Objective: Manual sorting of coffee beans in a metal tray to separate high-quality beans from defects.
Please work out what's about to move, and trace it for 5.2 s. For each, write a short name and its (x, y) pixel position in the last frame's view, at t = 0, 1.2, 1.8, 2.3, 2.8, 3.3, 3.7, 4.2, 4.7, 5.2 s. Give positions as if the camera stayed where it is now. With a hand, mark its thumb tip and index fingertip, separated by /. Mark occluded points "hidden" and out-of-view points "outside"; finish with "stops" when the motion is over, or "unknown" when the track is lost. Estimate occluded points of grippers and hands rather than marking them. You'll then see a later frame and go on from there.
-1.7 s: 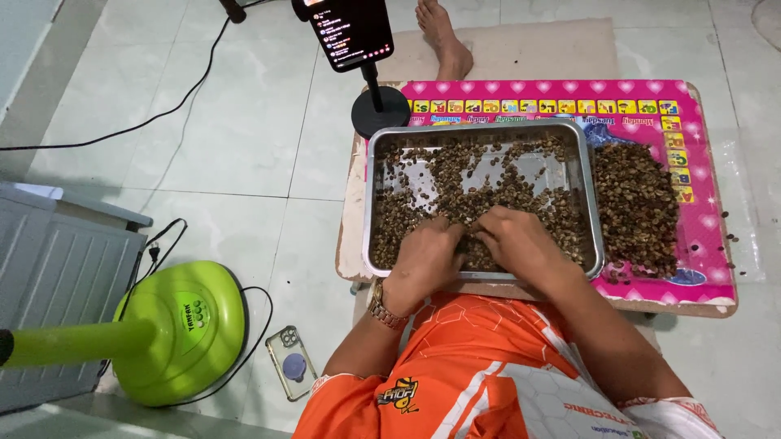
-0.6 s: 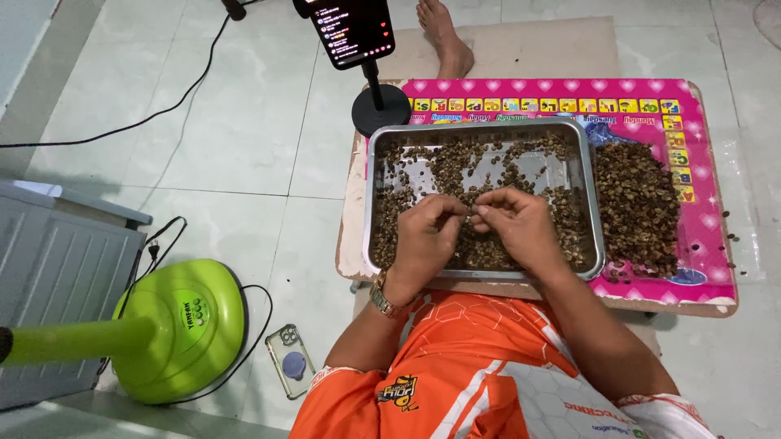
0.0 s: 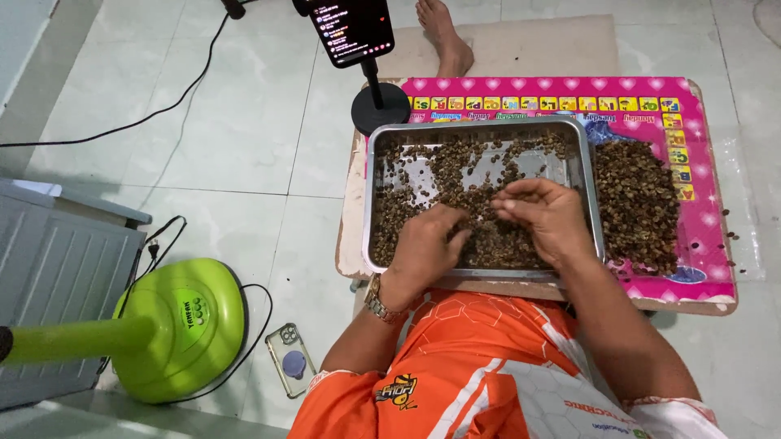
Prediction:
small bunch of coffee beans: hidden hidden hidden hidden hidden hidden hidden hidden (471, 217) (487, 212)
left hand: (465, 233)/(465, 220) (449, 245)/(448, 231) (450, 250)/(449, 237) (447, 243)/(454, 236) (447, 231)/(454, 226) (448, 242)/(454, 228) (446, 241)/(453, 237) (446, 247)/(453, 244) (462, 218)/(466, 211) (452, 218)/(456, 208)
right hand: (509, 206)/(510, 191) (483, 230)/(474, 228) (630, 172)/(627, 154) (487, 249)/(490, 231) (481, 221)/(479, 215) (488, 224)/(478, 220) (474, 251)/(472, 236) (478, 223)/(477, 216) (484, 210)/(481, 206) (502, 208)/(501, 191)

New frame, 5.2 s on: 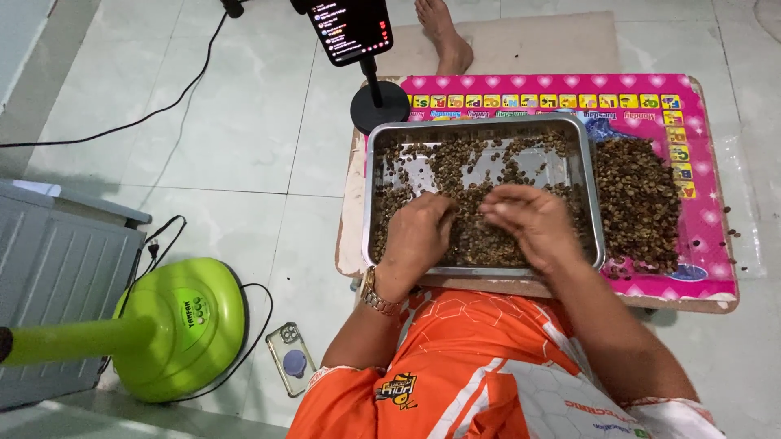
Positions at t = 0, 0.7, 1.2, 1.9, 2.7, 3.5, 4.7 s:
left hand: (451, 217)/(455, 207) (454, 227)/(449, 212) (457, 243)/(462, 229) (456, 232)/(453, 218) (448, 233)/(452, 226) (447, 235)/(445, 232) (448, 232)/(441, 223)
right hand: (502, 207)/(500, 190) (641, 172)/(626, 150) (487, 241)/(490, 221) (477, 222)/(474, 216) (473, 222)/(479, 225) (467, 244)/(470, 233) (602, 172)/(605, 165)

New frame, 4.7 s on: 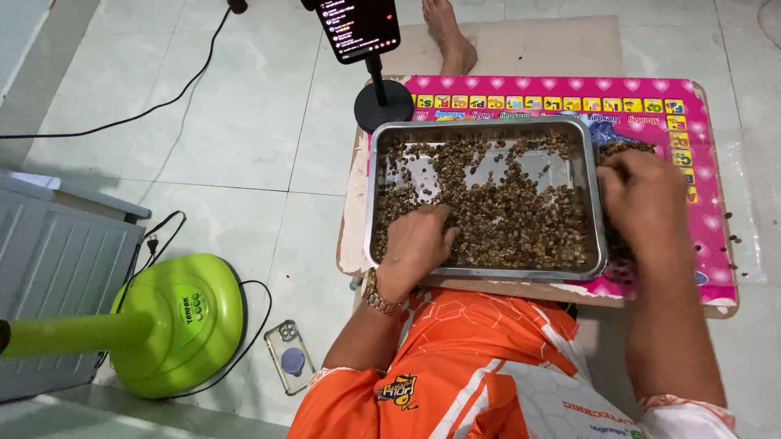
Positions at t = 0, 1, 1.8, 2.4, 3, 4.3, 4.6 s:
left hand: (450, 230)/(443, 222) (456, 240)/(454, 234) (454, 200)/(457, 195) (486, 207)/(483, 201) (465, 222)/(461, 199) (454, 214)/(458, 210) (461, 207)/(463, 205)
right hand: (606, 174)/(609, 167) (479, 241)/(480, 233) (486, 210)/(481, 210) (488, 191)/(475, 200) (650, 179)/(622, 151) (475, 223)/(475, 220) (479, 222)/(476, 218)

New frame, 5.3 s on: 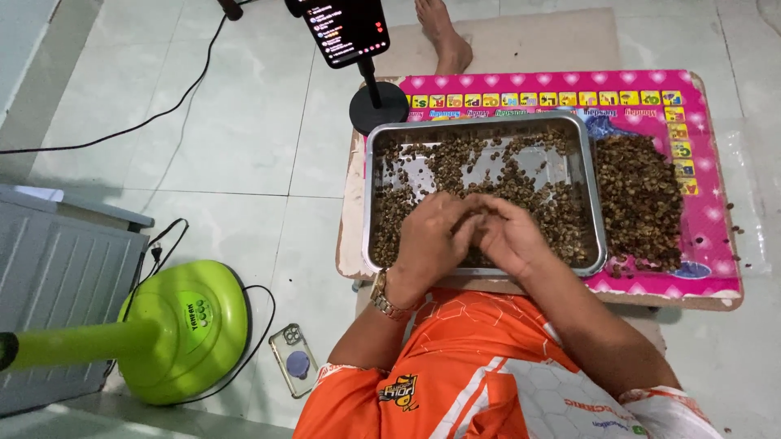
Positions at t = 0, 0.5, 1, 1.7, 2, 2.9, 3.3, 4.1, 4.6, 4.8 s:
left hand: (474, 218)/(473, 207) (468, 222)/(465, 210) (460, 229)/(461, 214) (453, 237)/(456, 232) (453, 223)/(455, 218) (463, 229)/(461, 221) (457, 229)/(453, 224) (454, 242)/(450, 229) (453, 242)/(453, 235) (447, 244)/(448, 238)
right hand: (488, 202)/(478, 196) (639, 160)/(621, 143) (597, 186)/(595, 169) (477, 233)/(475, 225) (479, 220)/(475, 215) (514, 211)/(510, 206) (636, 167)/(635, 152) (493, 237)/(493, 216) (474, 237)/(477, 226) (474, 235)/(473, 226)

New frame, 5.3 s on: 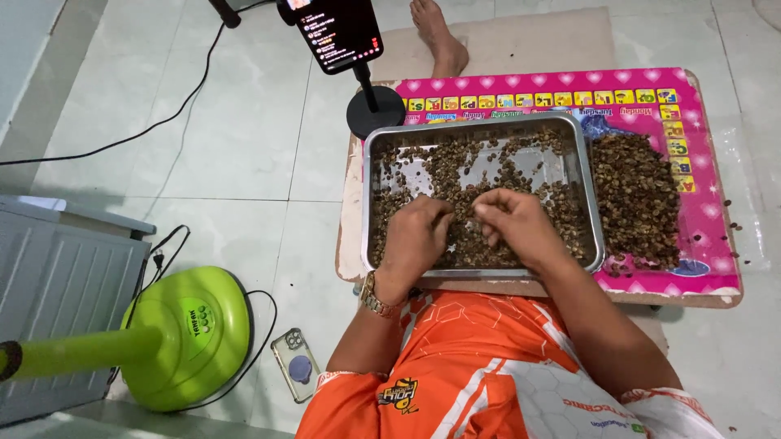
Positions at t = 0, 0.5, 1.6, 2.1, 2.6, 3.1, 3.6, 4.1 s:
left hand: (449, 217)/(451, 211) (474, 220)/(475, 212) (453, 241)/(451, 219) (454, 238)/(457, 234) (452, 213)/(453, 206) (448, 208)/(453, 204) (461, 204)/(466, 200) (457, 223)/(463, 224)
right hand: (482, 210)/(477, 208) (489, 197)/(473, 195) (553, 204)/(542, 189) (476, 237)/(473, 224) (479, 221)/(476, 211) (466, 220)/(460, 199) (466, 217)/(466, 203) (464, 223)/(463, 215)

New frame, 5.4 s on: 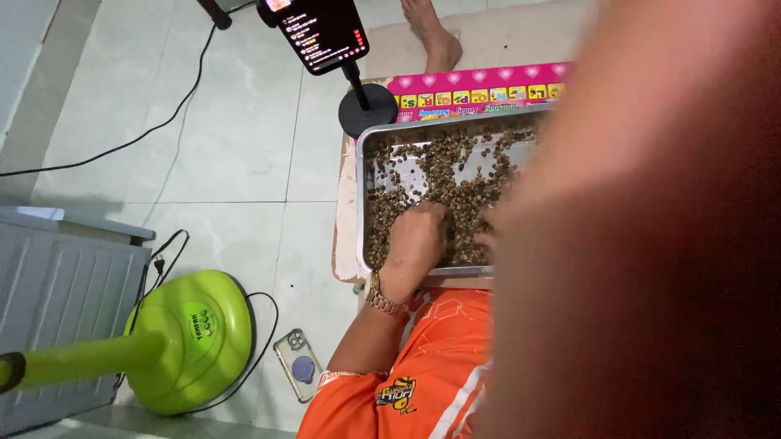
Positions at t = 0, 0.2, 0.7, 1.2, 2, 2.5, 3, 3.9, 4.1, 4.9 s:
left hand: (440, 223)/(442, 222) (453, 232)/(446, 228) (447, 236)/(444, 232) (382, 204)/(383, 201) (454, 211)/(455, 206) (453, 222)/(453, 209) (444, 245)/(438, 229) (468, 206)/(471, 191) (466, 217)/(465, 202) (443, 232)/(438, 220)
right hand: (490, 238)/(498, 224) (476, 237)/(477, 227) (479, 235)/(477, 225) (407, 203)/(407, 199) (475, 203)/(462, 187) (618, 161)/(597, 146) (485, 242)/(486, 218) (482, 184)/(472, 189) (492, 202)/(481, 192) (544, 200)/(548, 179)

